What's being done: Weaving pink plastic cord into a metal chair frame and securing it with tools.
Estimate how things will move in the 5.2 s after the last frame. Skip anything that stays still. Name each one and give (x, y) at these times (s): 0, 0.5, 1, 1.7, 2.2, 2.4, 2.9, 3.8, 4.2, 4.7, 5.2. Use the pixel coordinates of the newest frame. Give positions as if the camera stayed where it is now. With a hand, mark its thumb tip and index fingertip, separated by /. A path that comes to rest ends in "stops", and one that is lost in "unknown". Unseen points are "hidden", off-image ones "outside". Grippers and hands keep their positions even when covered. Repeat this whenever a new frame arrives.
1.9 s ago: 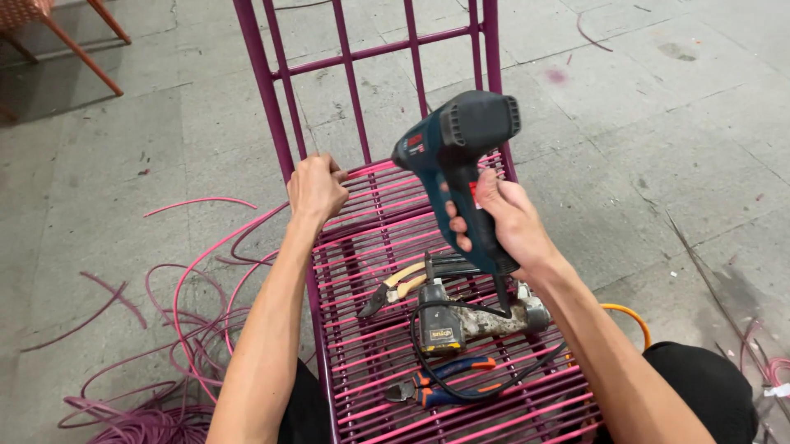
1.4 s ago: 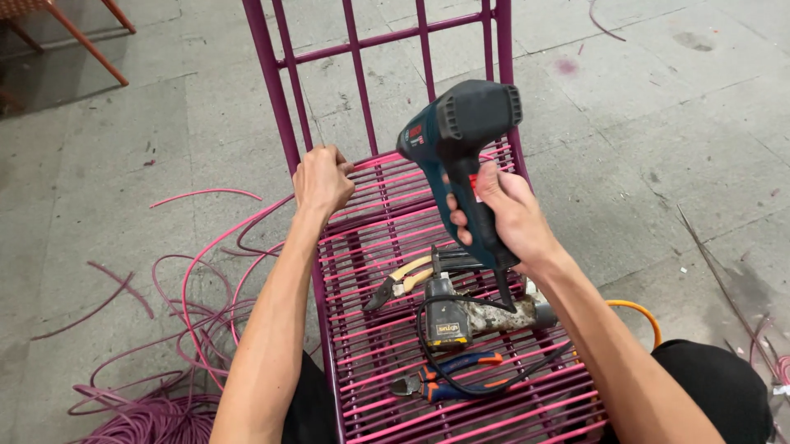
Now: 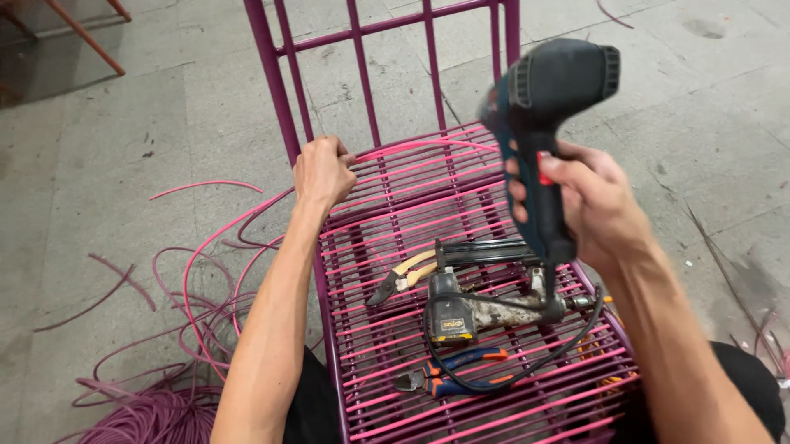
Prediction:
blue and black heat gun: (543, 121) (677, 185) (609, 283) (601, 260) stops
pink plastic cord: (259, 211) (251, 216) (266, 204) (274, 193) (274, 193) (274, 187) (280, 184) (279, 194) (287, 189) (288, 199) (282, 202)
purple plastic cord: (253, 220) (248, 224) (261, 212) (266, 199) (267, 198) (268, 192) (277, 197) (281, 205) (288, 200) (283, 207) (283, 210)
left hand: (347, 160)/(342, 161) (343, 168)/(353, 157) (349, 162)/(358, 150) (353, 153)/(364, 141) (357, 156)/(359, 147) (356, 153)/(361, 146) (380, 157)/(378, 144) (368, 164)/(376, 155) (367, 166)/(376, 159) (367, 168)/(376, 156) (365, 178)/(383, 162)
right hand: (549, 161)/(519, 149) (685, 213)/(684, 218) (595, 304)/(604, 292) (416, 151)/(409, 123) (418, 146)/(407, 144) (395, 153)/(398, 148) (393, 147)/(406, 145) (409, 155)/(402, 153) (421, 157)/(398, 146) (406, 155)/(393, 147) (409, 160)/(398, 154)

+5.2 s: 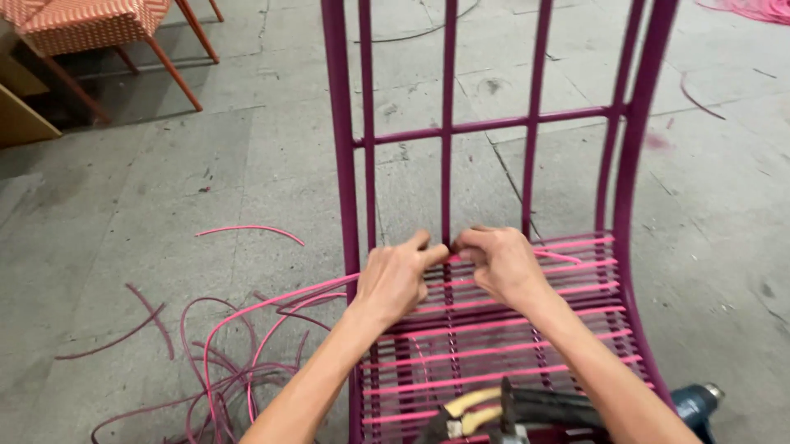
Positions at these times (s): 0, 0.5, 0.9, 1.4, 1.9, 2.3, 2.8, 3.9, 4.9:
pneumatic staple gun: (543, 422) (543, 422) (543, 422) (543, 422) (549, 391) (553, 373) (495, 330) (493, 328) (571, 431)
pink plastic cord: (318, 286) (305, 300) (315, 277) (313, 283) (309, 280) (308, 286) (306, 290) (301, 291) (308, 301)
purple plastic cord: (318, 296) (316, 284) (309, 284) (310, 289) (305, 286) (305, 290) (305, 294) (301, 295) (308, 305)
left hand: (417, 269)/(441, 253) (409, 276)/(443, 251) (420, 274)/(437, 257) (419, 272)/(434, 259) (416, 272)/(427, 257) (417, 274)/(425, 260) (414, 280)/(424, 261) (413, 279)/(420, 264) (407, 285)/(429, 259)
right hand: (471, 253)/(459, 246) (474, 254)/(457, 246) (478, 256)/(455, 243) (488, 273)/(467, 246) unknown

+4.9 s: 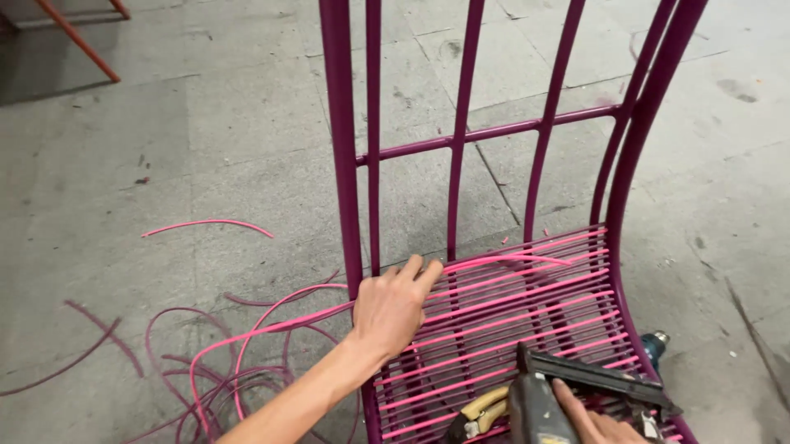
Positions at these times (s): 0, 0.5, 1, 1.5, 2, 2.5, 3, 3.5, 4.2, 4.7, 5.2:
pneumatic staple gun: (565, 401) (551, 434) stops
pink plastic cord: (315, 317) (325, 317) (263, 334) (330, 305) (262, 334) (266, 335) (252, 346) (267, 352) (266, 326) stops
purple plastic cord: (315, 322) (325, 323) (389, 282) (343, 304) (395, 280) (397, 276) (386, 281) (397, 281) (397, 272) stops
left hand: (417, 291)/(439, 262) (418, 287)/(425, 262) (373, 294)/(371, 288) (327, 314)/(311, 311) (375, 285)/(363, 279) (375, 295)/(384, 276) (367, 288)/(350, 286) (375, 296)/(389, 275) (376, 292)/(388, 277) (367, 300)/(388, 270) (374, 278)/(376, 268)
right hand: (584, 430)/(563, 390) (477, 302)/(456, 272) (434, 278)/(426, 264) (411, 277)/(404, 262) (423, 275)/(416, 254) (411, 275)/(408, 264) (410, 276)/(410, 270) (419, 272)/(410, 263) (418, 265)/(412, 252) (413, 266)/(410, 261) (411, 267)/(408, 259)

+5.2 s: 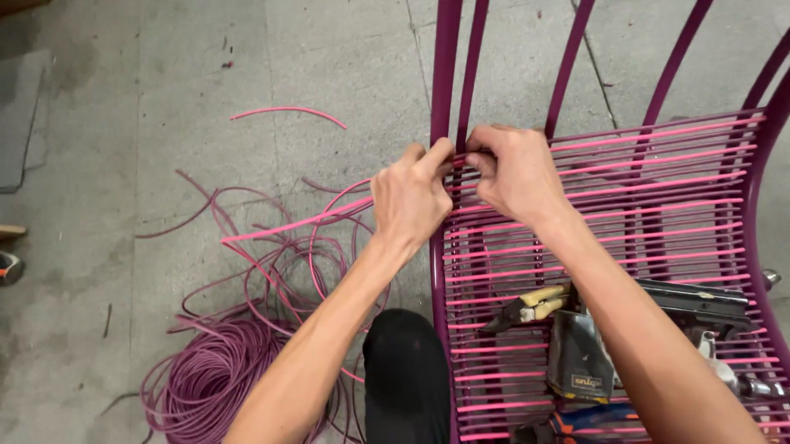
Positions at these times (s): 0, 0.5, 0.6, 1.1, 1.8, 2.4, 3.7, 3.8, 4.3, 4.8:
pneumatic staple gun: (605, 348) (605, 348) (605, 348) (605, 348) (562, 280) (529, 244) (539, 247) (543, 248) (524, 239) (562, 287)
purple plastic cord: (459, 158) (461, 154) (466, 155) (351, 211) (348, 216) (346, 215) (349, 209) (349, 206) (346, 207) (339, 211)
left hand: (438, 169)/(441, 158) (434, 186)/(451, 159) (435, 186)/(453, 159) (438, 178)/(451, 165) (440, 180)/(442, 169) (438, 183)/(436, 172) (437, 182)/(434, 176) (435, 185)/(436, 171) (435, 189)/(439, 170) (426, 196)/(445, 168)
right hand: (477, 159)/(475, 150) (489, 155)/(470, 143) (494, 164)/(473, 149) (640, 308)/(598, 253) (586, 298)/(579, 249) (555, 259)/(554, 219) (578, 258)/(575, 223) (582, 256)/(575, 223) (531, 271)/(540, 216) (567, 319)/(558, 246)

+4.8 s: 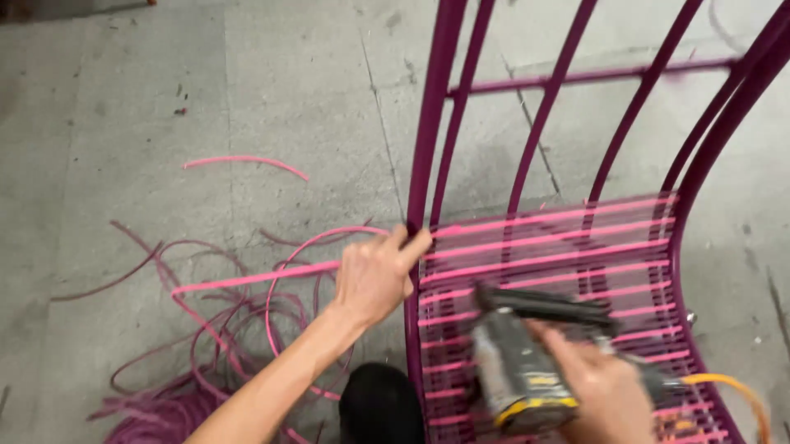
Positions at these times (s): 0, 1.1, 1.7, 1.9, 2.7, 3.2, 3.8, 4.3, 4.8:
pneumatic staple gun: (537, 358) (646, 413) (637, 430) stops
cream-handled shears: (513, 373) (513, 373) (520, 349) (508, 300) (436, 297) (436, 303) (447, 330) (466, 356) (481, 397)
pink plastic cord: (302, 270) (284, 258) (284, 254) (287, 255) (287, 251) (293, 249) (294, 261) (315, 281) (324, 292)
purple plastic cord: (315, 275) (423, 229) (311, 271) (311, 273) (309, 268) (308, 265) (401, 232) (413, 224) (400, 192)
left hand: (405, 262)/(424, 236) (418, 246)/(397, 239) (416, 233)/(405, 232) (416, 237)/(405, 235) (418, 241)/(412, 235) (412, 240)/(411, 234) (420, 235)/(399, 216) (417, 237)/(404, 218) (403, 202)/(411, 205)
right hand: (541, 390)/(531, 315) (598, 400)/(591, 352) (521, 367)/(515, 342) (476, 319)/(478, 299) (420, 280)/(421, 287) (417, 265)/(418, 284) (425, 311)/(447, 322) (453, 359)/(477, 336) (474, 264)/(481, 236)

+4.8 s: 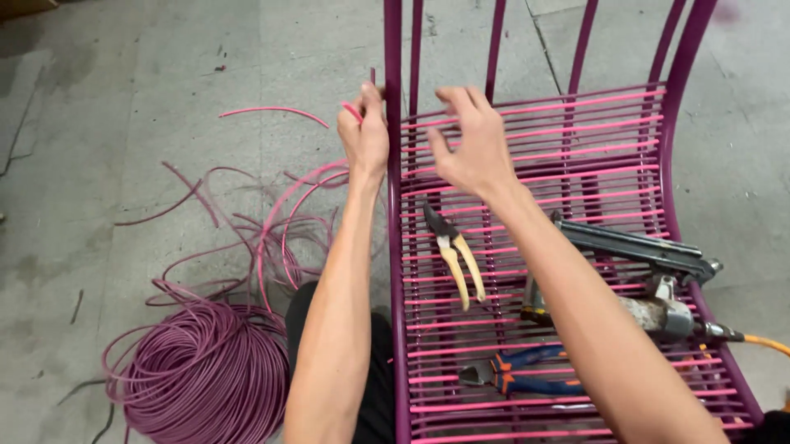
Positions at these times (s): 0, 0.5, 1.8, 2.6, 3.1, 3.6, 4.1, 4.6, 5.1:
pink plastic cord: (309, 176) (304, 175) (345, 157) (384, 186) (398, 143) (414, 128) (416, 126) (392, 124) (401, 129)
purple plastic cord: (373, 79) (348, 83) (348, 171) (428, 195) (457, 144) (489, 139) (486, 138) (473, 138) (478, 141)
purple metal chair frame: (531, 166) (531, 166) (531, 166) (531, 166) (517, 171) (517, 165) (524, 162) (494, 168) (509, 169)
left hand: (374, 86)/(386, 96) (358, 76)/(381, 95) (446, 129)/(431, 122) (550, 172)/(540, 165) (576, 109)/(555, 98) (617, 90)/(607, 76) (608, 86)/(599, 63) (600, 97)/(590, 84) (614, 90)/(602, 89)
right hand: (434, 130)/(438, 99) (395, 115)/(399, 78) (455, 159)/(484, 77) (620, 78)/(602, 93) (656, 43)/(626, 60) (647, 48)/(632, 58) (662, 51)/(621, 74) (633, 91)/(607, 105) (655, 92)/(640, 103)

